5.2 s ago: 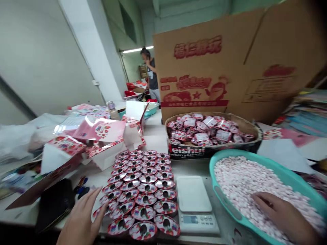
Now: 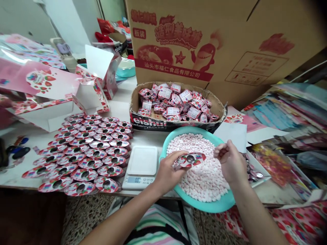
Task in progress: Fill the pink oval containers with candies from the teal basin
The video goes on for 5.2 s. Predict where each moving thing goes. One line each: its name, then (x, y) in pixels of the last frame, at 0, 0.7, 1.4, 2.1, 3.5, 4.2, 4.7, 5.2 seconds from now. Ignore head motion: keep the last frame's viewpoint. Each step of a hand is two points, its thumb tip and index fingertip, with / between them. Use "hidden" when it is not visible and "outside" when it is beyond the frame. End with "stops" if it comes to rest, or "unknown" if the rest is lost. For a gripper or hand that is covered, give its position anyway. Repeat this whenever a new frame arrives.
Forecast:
pink oval container: (189, 161) (143, 154) (144, 156) (144, 157) (139, 159) stops
left hand: (190, 169)/(190, 155) (145, 161)/(141, 150) (138, 164)/(133, 152) (130, 163)/(129, 156) (110, 174)/(112, 165) (131, 222)/(131, 223) (134, 220)/(136, 219) (135, 218)/(137, 216)
right hand: (228, 141)/(220, 150) (201, 162)/(200, 166) (201, 167)/(199, 169) (196, 169)/(196, 171) (146, 155)/(147, 156) (142, 158)/(141, 159) stops

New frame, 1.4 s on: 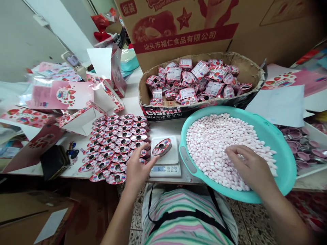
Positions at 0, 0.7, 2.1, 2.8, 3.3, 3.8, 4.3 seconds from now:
pink oval container: (162, 147) (161, 148) (155, 151) (155, 153) (155, 153) (155, 153) (153, 153)
left hand: (157, 155)/(150, 144) (149, 155)/(147, 148) (134, 167)/(134, 159) (161, 205)/(162, 206) (164, 204)/(165, 203) (164, 202)/(166, 201) (165, 201)/(166, 200)
right hand: (229, 152)/(227, 154) (224, 154)/(223, 157) (162, 147)/(164, 146) (160, 149)/(159, 150) (162, 148)/(161, 150) (162, 148)/(161, 150) (161, 148)/(161, 147)

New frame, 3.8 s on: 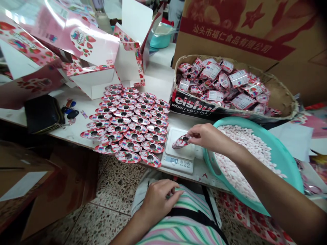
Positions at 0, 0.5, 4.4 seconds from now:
left hand: (181, 192)/(181, 191) (181, 191)/(181, 190) (163, 140)/(164, 139)

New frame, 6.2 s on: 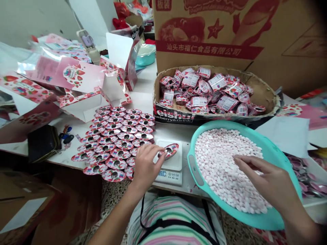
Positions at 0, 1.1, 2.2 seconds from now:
left hand: (164, 153)/(165, 152) (148, 156)/(150, 153) (144, 158)/(146, 155)
right hand: (237, 164)/(235, 160) (215, 172)/(213, 170) (182, 153)/(179, 151)

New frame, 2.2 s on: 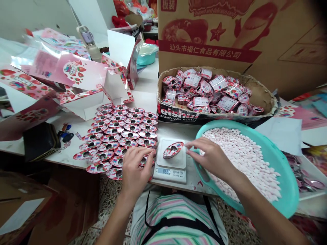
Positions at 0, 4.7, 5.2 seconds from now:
left hand: (152, 155)/(154, 152) (117, 167)/(94, 169) (120, 163)/(99, 163)

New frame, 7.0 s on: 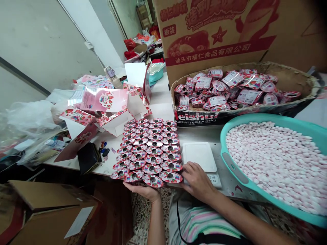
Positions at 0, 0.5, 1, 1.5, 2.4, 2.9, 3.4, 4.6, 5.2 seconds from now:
pink oval container: hidden hidden hidden hidden hidden hidden (254, 86) (290, 160) (283, 156)
handful of pale pink candies: hidden hidden hidden hidden hidden hidden hidden (324, 144) (315, 142)
left hand: (140, 184)/(127, 181) (140, 187)/(127, 181) (142, 189)/(126, 190) (148, 181)/(135, 156) (229, 99)/(224, 96) (219, 96)/(213, 95) (258, 93)/(260, 78) (310, 170)/(301, 160) (302, 166)/(292, 152)
right hand: (181, 182)/(182, 177) (182, 183)/(186, 179) (184, 185)/(182, 177) (255, 154)/(250, 148) unknown

